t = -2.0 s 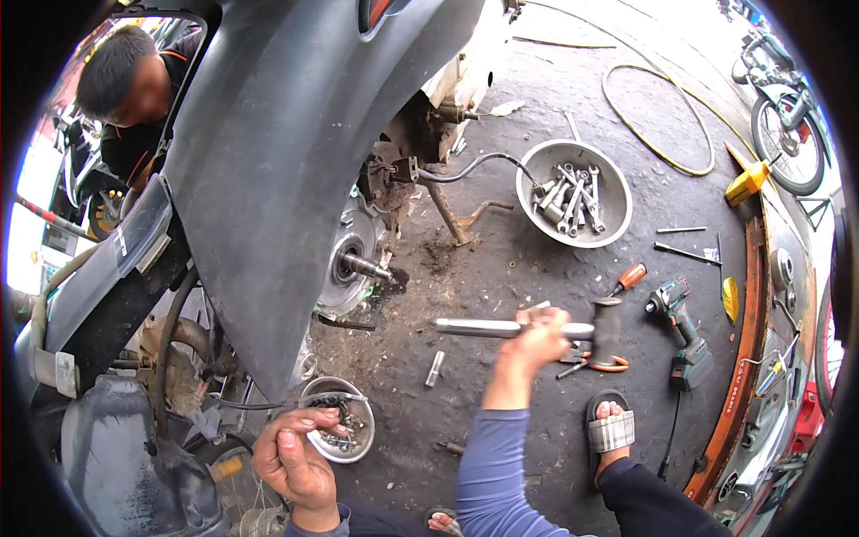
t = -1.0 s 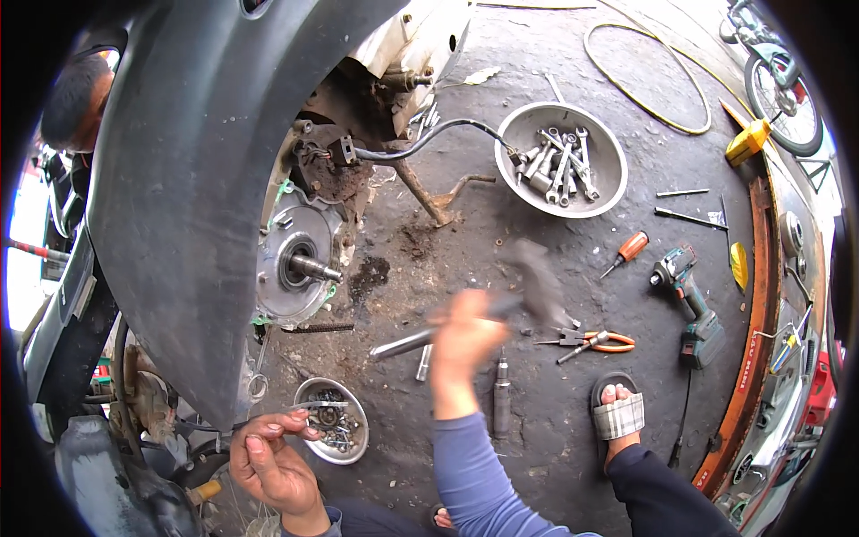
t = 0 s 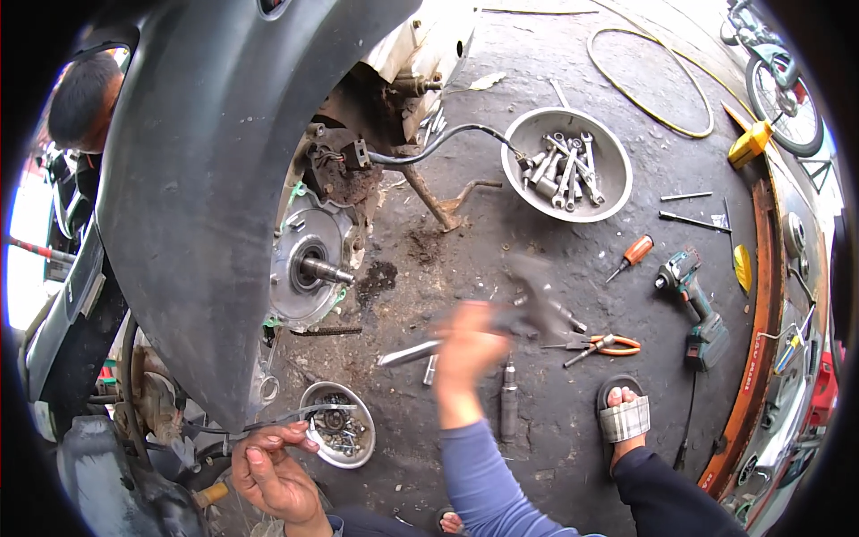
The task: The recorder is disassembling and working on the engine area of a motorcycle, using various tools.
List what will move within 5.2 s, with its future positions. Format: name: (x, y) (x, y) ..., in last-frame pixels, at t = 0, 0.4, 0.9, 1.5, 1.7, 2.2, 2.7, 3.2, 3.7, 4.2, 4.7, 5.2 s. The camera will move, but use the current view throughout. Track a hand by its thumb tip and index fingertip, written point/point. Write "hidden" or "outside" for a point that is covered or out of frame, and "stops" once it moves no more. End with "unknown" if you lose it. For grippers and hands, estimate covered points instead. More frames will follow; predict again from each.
small sledge hammer with metal handle: (490, 326) (553, 330) (631, 342) (645, 386) (658, 377) (672, 378) (665, 393) stops
thin steel rod: (686, 196) (686, 196) (686, 196) (686, 196) (686, 196) (686, 196) (686, 196) (686, 196) (679, 190) (669, 207) (575, 318) (478, 293)
long black-handled screwdriver: (689, 419) (689, 419) (689, 419) hidden hidden hidden (685, 418) (712, 410) (703, 396) stops
left hand: (246, 448)/(275, 443) (260, 442)/(287, 434) (353, 430)/(361, 425) (469, 483)/(461, 477) (451, 483)/(447, 481) (406, 504)/(398, 505) (586, 404)/(581, 400) (599, 415)/(596, 410) (497, 406)/(494, 398) (576, 372)/(570, 360) (559, 309)/(555, 292) (512, 294)/(492, 298)
right hand: (479, 306)/(478, 314) (544, 305)/(540, 317) (634, 363)/(637, 338) (635, 405)/(635, 403) (651, 395)/(653, 393) (676, 413)/(677, 403) (688, 404)/(694, 400) (712, 395)/(716, 392) (676, 213)/(670, 199) (683, 205)/(677, 197) (590, 329)/(597, 334) (643, 343)/(651, 351)

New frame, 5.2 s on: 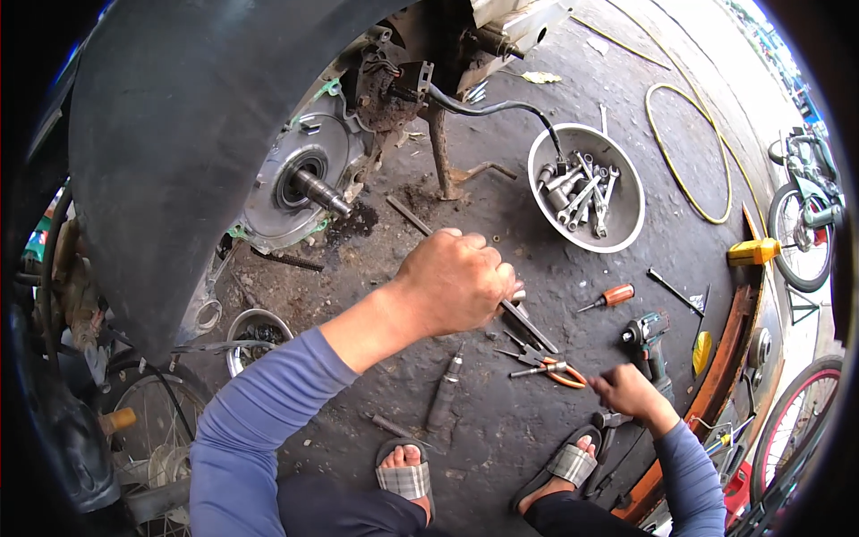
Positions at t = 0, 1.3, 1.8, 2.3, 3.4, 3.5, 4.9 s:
small sledge hammer with metal handle: (605, 439) (596, 401) (604, 411) (543, 418) (539, 415) (545, 413) (568, 408)
thin steel rod: (472, 274) (444, 238) (433, 318) (424, 299) stops
long black-handled screwdriver: (620, 463) (620, 463) (620, 463) (636, 464) (560, 318) (542, 305) (480, 264)
left hand: (511, 290)/(488, 286) (490, 241)/(460, 243) (458, 336)/(451, 326) (606, 484)/(610, 480) (615, 394)/(608, 378) (606, 378)/(597, 364) (545, 306)/(540, 303)
right hand: (599, 384)/(602, 394) (590, 379)/(587, 386) (602, 388)/(598, 404) (537, 398)/(533, 407) (542, 382)/(542, 388) (548, 383)/(549, 389) (576, 375)/(574, 383)

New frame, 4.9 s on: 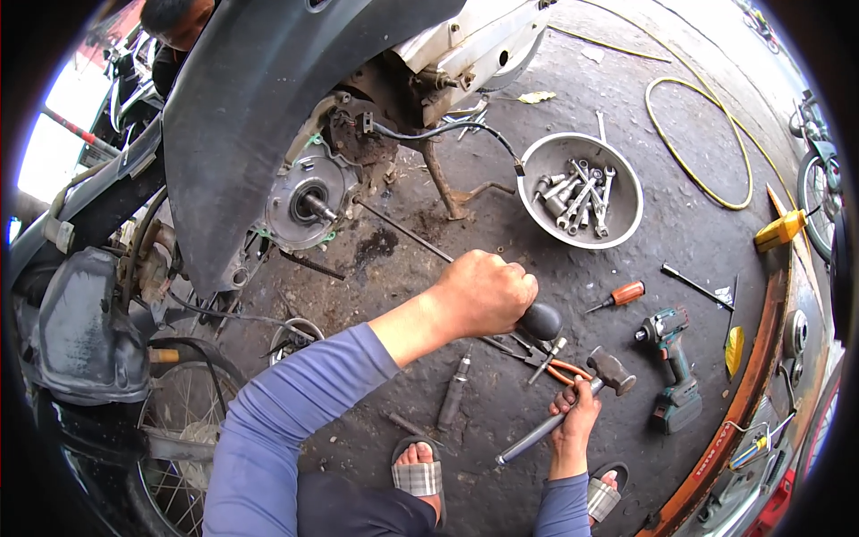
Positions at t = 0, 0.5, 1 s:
right hand: (581, 377)/(580, 386) (581, 370)/(577, 382) (597, 368)/(582, 387)

